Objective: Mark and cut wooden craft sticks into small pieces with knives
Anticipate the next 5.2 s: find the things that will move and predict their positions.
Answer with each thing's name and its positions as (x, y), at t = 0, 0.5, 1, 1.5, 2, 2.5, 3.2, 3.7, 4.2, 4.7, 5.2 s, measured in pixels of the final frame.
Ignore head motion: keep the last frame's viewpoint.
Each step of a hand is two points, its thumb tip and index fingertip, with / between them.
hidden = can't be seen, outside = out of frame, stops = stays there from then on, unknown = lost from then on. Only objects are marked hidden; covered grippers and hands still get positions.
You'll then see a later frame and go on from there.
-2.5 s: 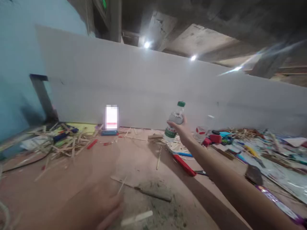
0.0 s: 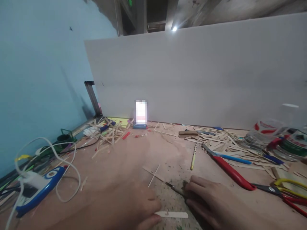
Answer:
craft knife with olive handle: (179, 191) (195, 181) (215, 188) (213, 178) (198, 173) (198, 172) (178, 162) stops
notched flat wooden craft stick: (172, 215) (174, 212) (174, 188) (174, 186) (174, 187) (175, 187) (176, 181) stops
flat wooden craft stick: (153, 174) (153, 174) (153, 174) (153, 174) (153, 174) (153, 174) (161, 173) (165, 160) (167, 161) (161, 157) (155, 161)
thin wooden stick: (154, 175) (154, 175) (154, 175) (154, 175) (154, 175) (154, 175) (154, 175) (165, 164) (171, 170) (172, 161) (174, 160)
left hand: (157, 219)/(149, 216) (158, 211)/(157, 214) (165, 195)/(161, 203) (165, 184)/(167, 192) (165, 183)/(165, 193) (164, 183)/(165, 193) (156, 175)/(155, 180) (164, 163)/(156, 172) (165, 163)/(156, 173) (162, 161)/(154, 164) (151, 157)/(153, 158)
right hand: (187, 197)/(191, 206) (189, 167)/(179, 165) (183, 173)/(183, 178) (182, 177)/(182, 179) (173, 181)/(179, 190) (177, 176)/(180, 185) (182, 185)/(179, 182) (180, 182)/(176, 181) (179, 173)/(177, 180) (181, 165)/(179, 171) (183, 163)/(180, 168)

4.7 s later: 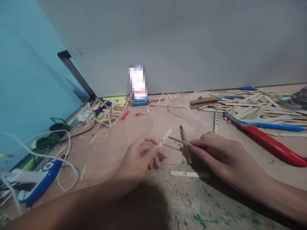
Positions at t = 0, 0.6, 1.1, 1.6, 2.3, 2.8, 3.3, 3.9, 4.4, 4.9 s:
notched flat wooden craft stick: (189, 174) (189, 174) (190, 172) (164, 142) (168, 151) (172, 154) (178, 154) (184, 154) (183, 138) (184, 151)
flat wooden craft stick: (164, 139) (157, 144) (147, 143) stops
thin wooden stick: (180, 141) (182, 141) (183, 141) (186, 140) (180, 163) (185, 158) (175, 152) (172, 152) (178, 148) (173, 146)
left hand: (166, 144)/(157, 147) (152, 139)/(155, 140) (173, 168)/(172, 173) (158, 146)/(157, 153) (162, 159)/(163, 167) (164, 158)/(164, 169) (160, 152)/(162, 161) (166, 163)/(168, 173) (170, 146)/(169, 159) (175, 155)/(171, 167)
right hand: (193, 146)/(190, 153) (196, 143)/(192, 148) (197, 141)/(190, 146) (212, 148)/(199, 142) (195, 172)/(185, 161) (185, 162)/(180, 166) (170, 160)/(178, 182) (170, 158)/(187, 186) (178, 148)/(178, 168) (177, 152)/(189, 183)

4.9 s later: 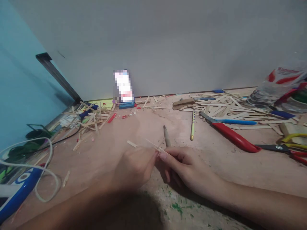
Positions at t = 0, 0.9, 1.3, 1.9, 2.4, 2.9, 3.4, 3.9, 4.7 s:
notched flat wooden craft stick: (159, 148) (164, 141) (164, 140) (159, 139) (155, 144) (155, 145) (161, 145) stops
thin wooden stick: (154, 145) (150, 141) (151, 142) (159, 149) (166, 124) (163, 127) (157, 139) (156, 140) (156, 141)
left hand: (156, 153)/(154, 166) (154, 148)/(156, 157) (157, 150)/(158, 157) (156, 147)/(153, 151) (156, 146)/(154, 159) (159, 148)/(159, 156) (160, 147)/(160, 156) (161, 149)/(161, 158) (147, 136)/(152, 138)
right hand: (155, 150)/(167, 178) (158, 149)/(163, 166) (158, 149)/(163, 167) (157, 150)/(163, 168) (171, 131)/(174, 147) (169, 134)/(173, 150) (168, 146)/(159, 145) (169, 149)/(160, 146) (171, 152)/(160, 150)

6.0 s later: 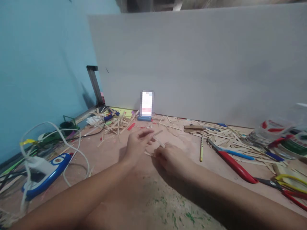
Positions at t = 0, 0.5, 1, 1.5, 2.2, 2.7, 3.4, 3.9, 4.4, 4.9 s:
notched flat wooden craft stick: (154, 135) (166, 142) (169, 150) (172, 159) hidden hidden (178, 165) (181, 167) (185, 170) (188, 172)
flat wooden craft stick: hidden (172, 142) (172, 141) (177, 148) (176, 157) (172, 156) (181, 142) (178, 158) (178, 160) (184, 159)
thin wooden stick: hidden (170, 150) (175, 153) (180, 160) (180, 163) (176, 163) (177, 164) hidden hidden hidden
left hand: (154, 131)/(153, 131) (163, 145)/(162, 139) (170, 150)/(164, 149) (175, 157)/(170, 155) (175, 159)/(171, 158) (178, 165)/(178, 166) (174, 165)/(175, 173) (177, 164)/(177, 168) (177, 166)/(174, 173) (178, 169)/(177, 175)
right hand: (153, 161)/(154, 154) (170, 145)/(170, 140) (173, 144)/(171, 144) (178, 149)/(178, 150) (179, 152)/(179, 155) (178, 155)/(177, 154) (181, 147)/(185, 148) (177, 156)/(183, 155) (178, 157)/(184, 156) (183, 153)/(189, 155)

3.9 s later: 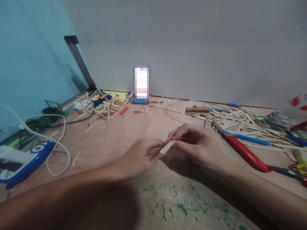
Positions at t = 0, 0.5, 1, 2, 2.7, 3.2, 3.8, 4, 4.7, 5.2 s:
notched flat wooden craft stick: (173, 156) (177, 159) (181, 162) (181, 161) (181, 162) (175, 158) (165, 144) (171, 140) (166, 141) (165, 141)
flat wooden craft stick: (168, 146) (168, 149) (175, 148) (169, 160) (169, 162) (167, 161) (162, 148) (166, 146) (164, 147) (164, 145)
left hand: (168, 153)/(168, 157) (168, 155)/(164, 162) (168, 158)/(167, 164) (167, 157)/(175, 161) (165, 155)/(168, 159) (168, 157)/(168, 154) (163, 141)/(155, 141) (163, 139)/(156, 139) (168, 146)/(168, 145) (169, 142)/(166, 150)
right hand: (167, 144)/(174, 143) (168, 145)/(175, 144) (174, 141)/(182, 143) (172, 148)/(173, 155) (171, 150)/(173, 158) (170, 152)/(170, 157) (167, 144)/(165, 134) (168, 142)/(171, 140) (171, 144)/(168, 148) (170, 143)/(169, 146)

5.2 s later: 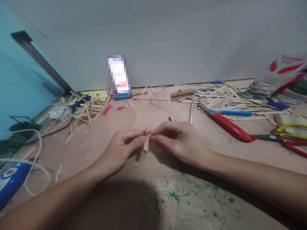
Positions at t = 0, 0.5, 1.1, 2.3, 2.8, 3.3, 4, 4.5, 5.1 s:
notched flat wooden craft stick: (147, 136) (146, 136) hidden (146, 145) (147, 144) (148, 144) (152, 144) (151, 146) (143, 151)
flat wooden craft stick: (146, 141) (146, 137) (148, 141) (149, 142) (149, 145) (151, 145) (158, 144) (154, 141) (157, 139)
left hand: (150, 136)/(151, 144) (146, 135)/(145, 135) (147, 140)/(148, 140) (151, 144)/(148, 139) (150, 143)/(147, 142) (150, 143)/(146, 141) (151, 146)/(151, 141) (147, 150)/(153, 149) (142, 141)/(151, 145)
right hand: (151, 138)/(151, 141) (151, 137)/(149, 141) (151, 136)/(150, 139) (147, 143)/(154, 147) (148, 148)/(154, 149) (144, 158)/(149, 148) (145, 156)/(152, 143) (145, 159)/(148, 145) (144, 156)/(155, 149)

